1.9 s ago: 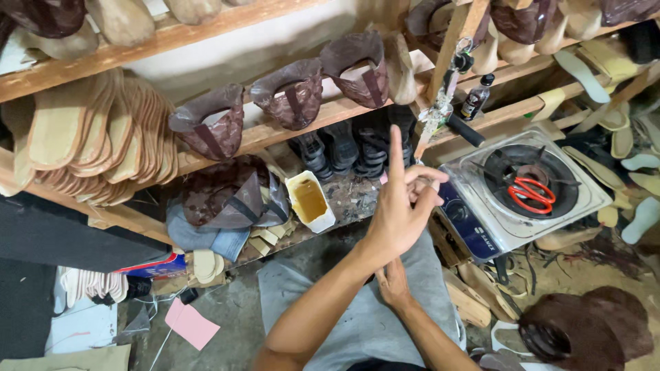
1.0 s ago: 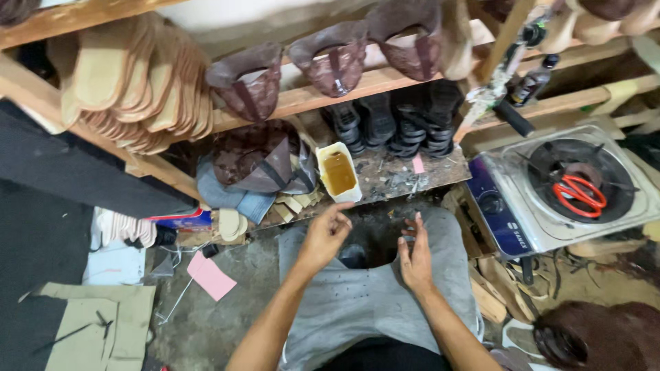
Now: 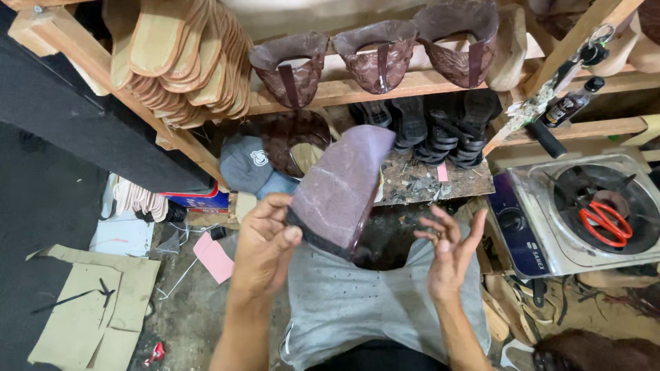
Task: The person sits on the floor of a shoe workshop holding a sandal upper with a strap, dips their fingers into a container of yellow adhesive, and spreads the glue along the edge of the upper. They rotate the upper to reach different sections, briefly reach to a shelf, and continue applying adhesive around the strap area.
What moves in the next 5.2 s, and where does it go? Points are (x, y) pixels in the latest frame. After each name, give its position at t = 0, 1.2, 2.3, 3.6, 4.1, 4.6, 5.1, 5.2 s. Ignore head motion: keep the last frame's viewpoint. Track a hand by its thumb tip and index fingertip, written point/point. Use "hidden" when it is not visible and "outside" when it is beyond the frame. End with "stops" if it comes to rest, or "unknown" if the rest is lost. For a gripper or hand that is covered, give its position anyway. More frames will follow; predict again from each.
brown patterned shoe upper: (340, 191) (441, 325) (291, 199) (301, 197) (294, 191) (312, 191) (313, 204) (301, 214)
left hand: (304, 229)/(304, 197) (383, 290)/(409, 284) (314, 229)/(320, 218) (335, 240)/(330, 220) (336, 243)/(331, 223) (348, 243)/(344, 214) (341, 235)/(335, 210) (341, 233)/(334, 207)
right hand: (445, 242)/(471, 212) (475, 292)/(548, 227) (349, 192)/(368, 180) (350, 197)/(361, 174) (373, 198)/(366, 194) (417, 235)/(369, 217) (396, 251)/(364, 218) (392, 253)/(364, 216)

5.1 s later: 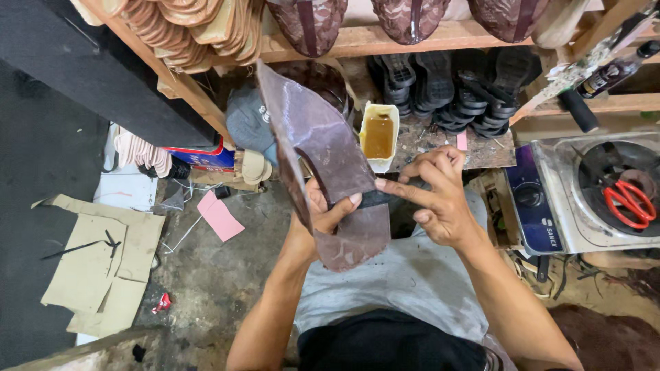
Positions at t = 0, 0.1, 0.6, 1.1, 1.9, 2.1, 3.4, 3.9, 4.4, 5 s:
brown patterned shoe upper: (328, 165) (315, 174) (297, 215) (294, 169) (330, 256) (327, 261) (348, 238) (357, 259) (361, 251) (342, 240)
left hand: (356, 199)/(350, 172) (356, 197)/(350, 169) (338, 187)/(330, 169) (328, 189)/(324, 171) (348, 179)/(351, 166) (340, 177)/(342, 161) (323, 162)/(317, 149) (383, 210)/(382, 179) (382, 215)/(374, 160) (369, 199)/(357, 146)
right hand: (419, 218)/(384, 182) (414, 220)/(384, 180) (396, 181)/(381, 165) (360, 158)/(380, 152) (449, 175)/(385, 181) (444, 175)/(379, 186) (407, 210)/(389, 179) (402, 200)/(426, 151) (415, 200)/(397, 173) (419, 205)/(395, 189)

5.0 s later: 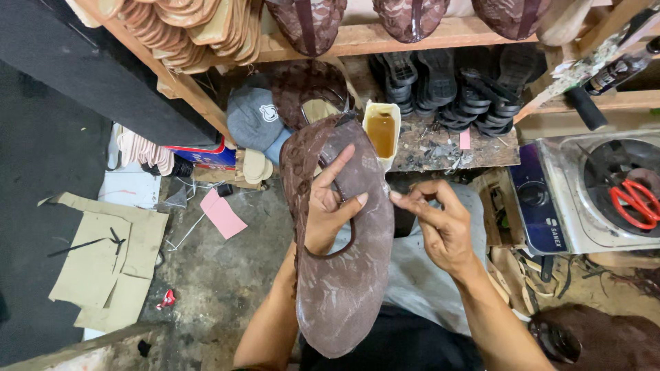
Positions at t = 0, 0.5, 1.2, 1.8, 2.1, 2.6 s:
brown patterned shoe upper: (340, 242) (350, 230) (323, 222) (329, 226) (333, 228) (325, 227)
left hand: (368, 200)/(356, 147) (352, 187)/(347, 175) (336, 206)/(342, 204) (349, 207)/(359, 193) stops
right hand: (419, 207)/(394, 191) (379, 203)/(410, 141) (363, 158)/(383, 153) (444, 201)/(379, 189) (436, 210)/(381, 187) (433, 214)/(382, 188)

